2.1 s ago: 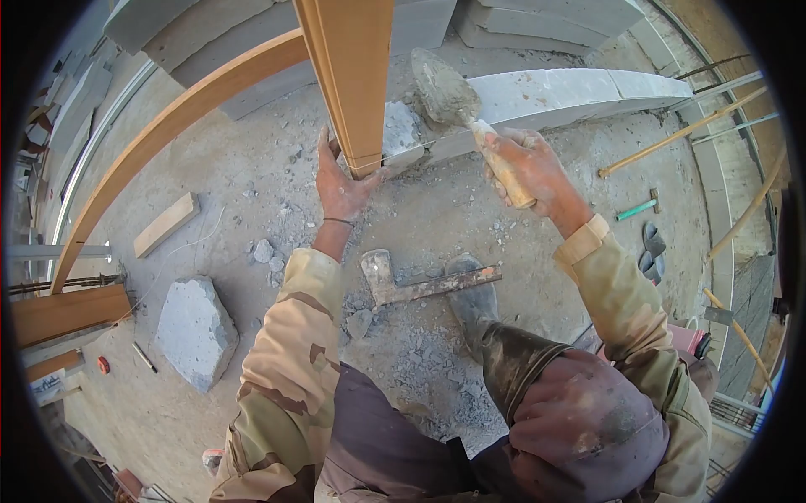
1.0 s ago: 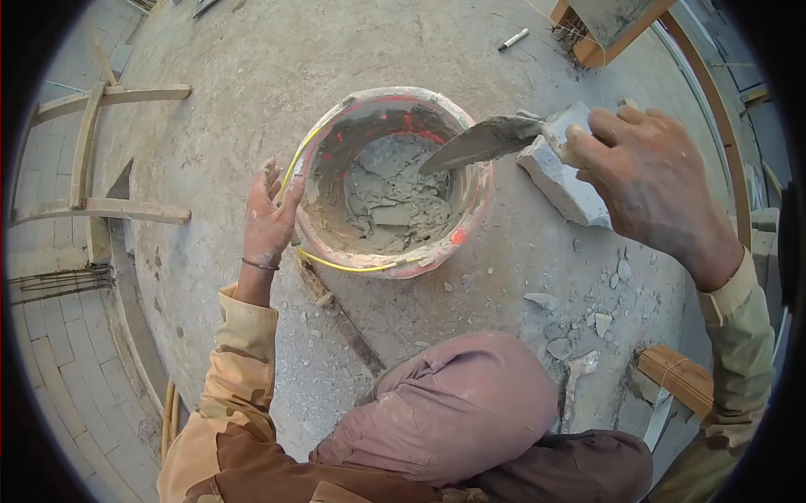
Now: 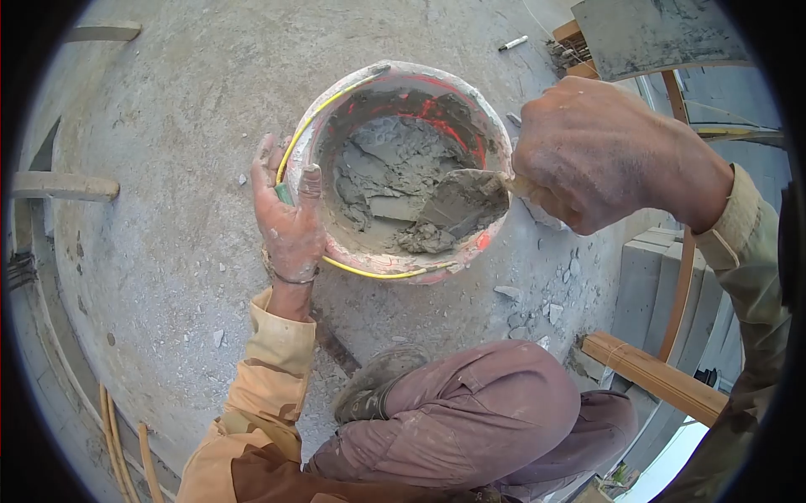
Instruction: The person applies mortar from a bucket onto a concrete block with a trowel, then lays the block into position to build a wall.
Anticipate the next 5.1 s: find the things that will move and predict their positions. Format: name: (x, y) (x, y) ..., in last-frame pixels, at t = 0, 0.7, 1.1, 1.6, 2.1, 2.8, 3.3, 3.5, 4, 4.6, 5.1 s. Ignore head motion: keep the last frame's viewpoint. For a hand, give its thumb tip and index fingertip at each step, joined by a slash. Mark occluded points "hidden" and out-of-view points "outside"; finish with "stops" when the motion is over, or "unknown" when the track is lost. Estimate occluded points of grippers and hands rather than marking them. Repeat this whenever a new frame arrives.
mortar trowel with wooden handle: (476, 199) (591, 409) (612, 412) (598, 396) (603, 410) (606, 398) (612, 418) (612, 413) (613, 389) (609, 409) (604, 403)
orange mortar bucket with yellow handle: (398, 171) (513, 252) stops
left hand: (320, 165)/(273, 138) (308, 154)/(251, 125) (604, 302)/(632, 261) (647, 420)/(663, 395) (621, 419)/(641, 384) (613, 392)/(630, 368) (610, 394)/(626, 371) (609, 397)/(623, 372) (607, 401)/(622, 377) (605, 414)/(624, 390) (603, 428)/(622, 403)
right hand: (564, 181)/(571, 175) (591, 441)/(590, 433) (593, 436)/(599, 432) (567, 419)/(579, 413) (576, 438)/(584, 431) (601, 421)/(601, 416) (610, 435)/(603, 434) (602, 431)/(597, 427) (601, 404)/(597, 403) (604, 420)/(594, 425) (596, 419)/(589, 424)

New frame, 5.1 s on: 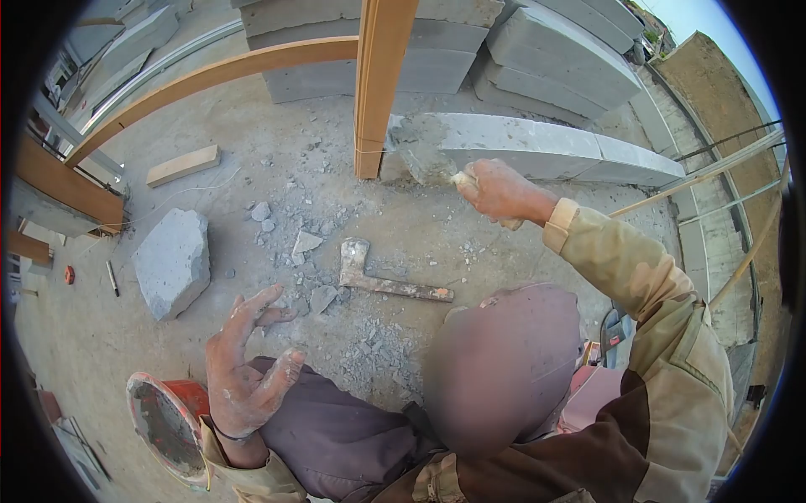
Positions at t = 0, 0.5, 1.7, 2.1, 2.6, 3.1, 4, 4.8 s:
mortar trowel with wooden handle: (433, 167) (448, 136) (464, 134) (465, 147) (468, 131) (503, 123) (224, 261) (161, 425)
orange mortar bucket with yellow handle: (169, 425) (169, 425) (169, 425) (169, 425) (169, 425) (169, 425) (169, 425) (173, 441)
left hand: (305, 354)/(275, 291) (303, 305)/(276, 263) (315, 311)/(287, 257) (317, 309)/(290, 255) (366, 275)/(337, 232) (387, 178)/(332, 153) (130, 435)/(113, 429) (177, 474)/(174, 469)
right hand: (461, 185)/(477, 191) (482, 149)/(486, 147) (506, 138)/(511, 133) (507, 136)/(514, 131) (516, 137)/(507, 128) (545, 131)/(539, 124) (287, 266)/(269, 247) (121, 402)/(124, 407)

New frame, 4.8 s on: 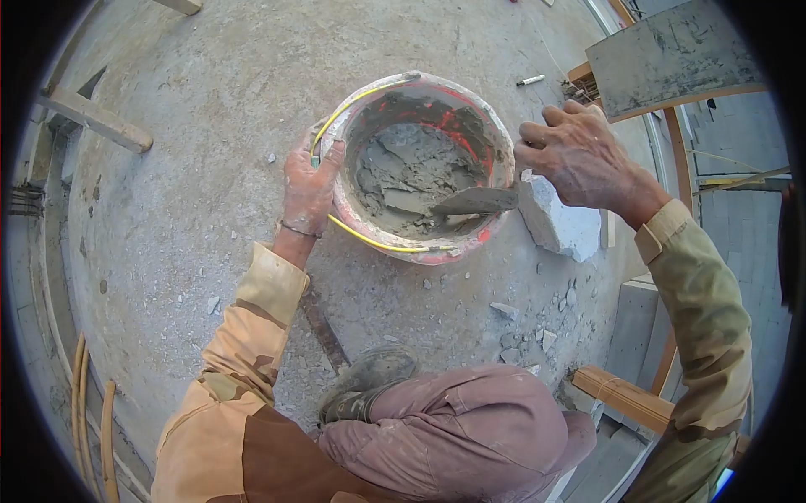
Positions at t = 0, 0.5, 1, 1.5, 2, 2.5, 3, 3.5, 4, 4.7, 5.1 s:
mortar trowel with wooden handle: (489, 201) (452, 201) (598, 310) (565, 450) (582, 440) (548, 447) (565, 432) (548, 436) (564, 436) (556, 427) (556, 436)
orange mortar bucket with yellow handle: (416, 169) (410, 163) (431, 173) (638, 456) stops
left hand: (345, 141)/(341, 125) (341, 139)/(334, 122) (331, 135)/(311, 112) (598, 364)/(610, 347) (543, 406)/(549, 394) (542, 399)/(551, 385) (547, 397)/(556, 378) (545, 397)/(557, 375) (543, 396)/(553, 375) (542, 392)/(551, 368) (541, 390)/(549, 368)
right hand: (551, 155)/(543, 157) (511, 170)/(505, 158) (609, 352)/(615, 336) (550, 475)/(555, 473) (571, 460)/(573, 458) (532, 466)/(529, 465) (551, 450)/(544, 447) (533, 452)/(529, 455) (547, 453)/(548, 454) (541, 444)/(543, 445) (543, 453)/(548, 454)

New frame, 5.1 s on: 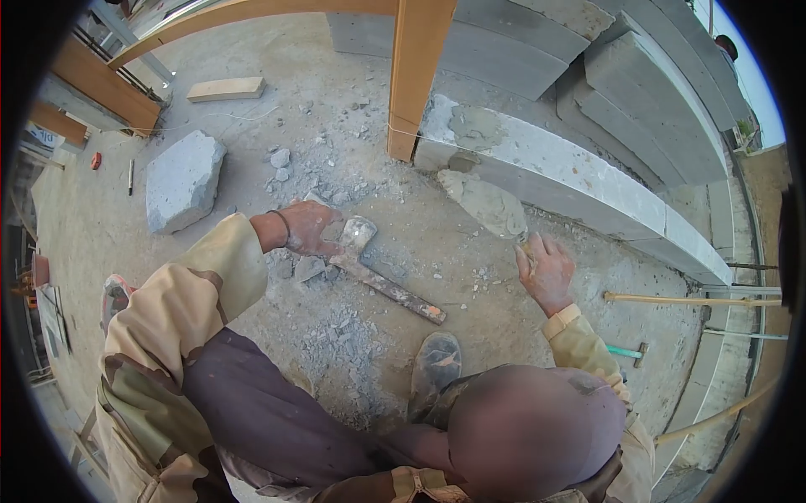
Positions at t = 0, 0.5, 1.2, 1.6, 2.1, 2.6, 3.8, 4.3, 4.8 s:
mortar trowel with wooden handle: (496, 214) (449, 200) (586, 140) (599, 121) (524, 90) (525, 95) (518, 106) (528, 94) (531, 76)
left hand: (337, 255)/(335, 220) (327, 252)/(321, 215) (381, 254)/(367, 240) (673, 214)/(628, 237) (419, 181)/(425, 208) (418, 139)/(437, 164) unknown
right hand: (518, 247)/(528, 238) (467, 240)/(479, 232) (618, 181)/(628, 174) (638, 143)/(638, 135) (553, 83)/(551, 83) (552, 85)/(551, 89) (548, 95)/(551, 98) (570, 91)/(560, 90) (557, 83)/(562, 107)

